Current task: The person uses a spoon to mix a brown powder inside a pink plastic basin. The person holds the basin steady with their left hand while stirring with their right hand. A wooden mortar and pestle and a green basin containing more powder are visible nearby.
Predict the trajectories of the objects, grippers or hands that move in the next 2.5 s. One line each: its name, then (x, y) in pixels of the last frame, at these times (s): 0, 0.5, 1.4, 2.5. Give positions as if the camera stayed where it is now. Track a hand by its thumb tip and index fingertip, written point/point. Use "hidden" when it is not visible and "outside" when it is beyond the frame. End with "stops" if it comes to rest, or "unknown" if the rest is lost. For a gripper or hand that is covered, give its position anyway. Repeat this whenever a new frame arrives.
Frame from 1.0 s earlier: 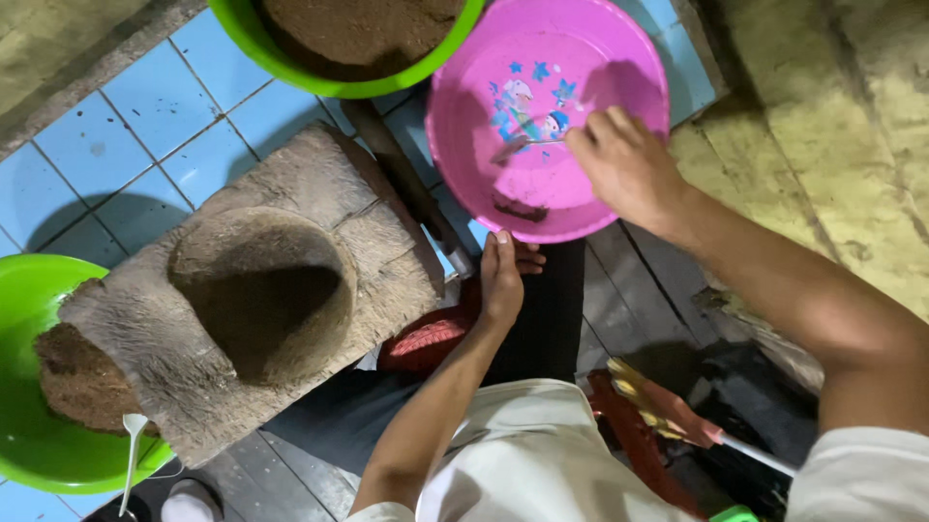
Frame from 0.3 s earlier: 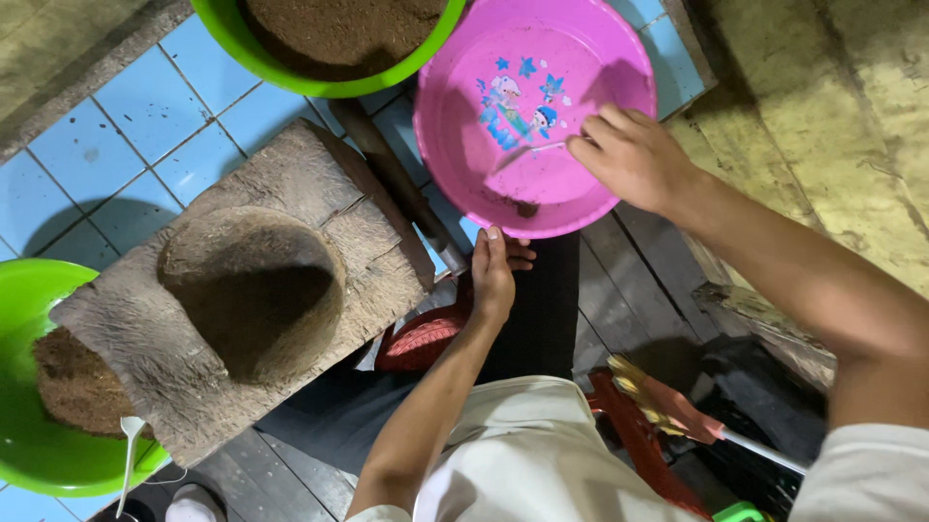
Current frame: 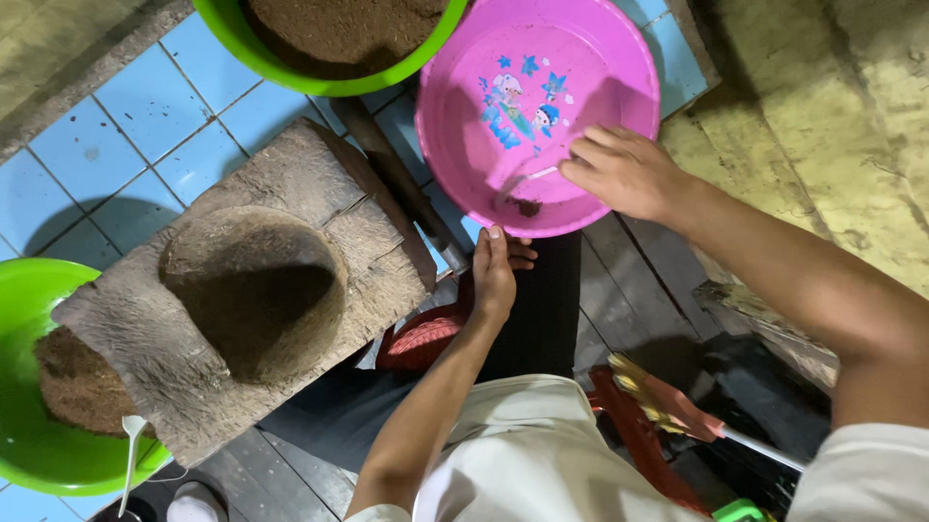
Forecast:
metal spoon: (537, 174) (537, 140) (583, 162) (525, 179)
right hand: (577, 168)/(575, 172) (587, 164)/(581, 159) (631, 185)/(626, 177) (574, 191)/(560, 188)

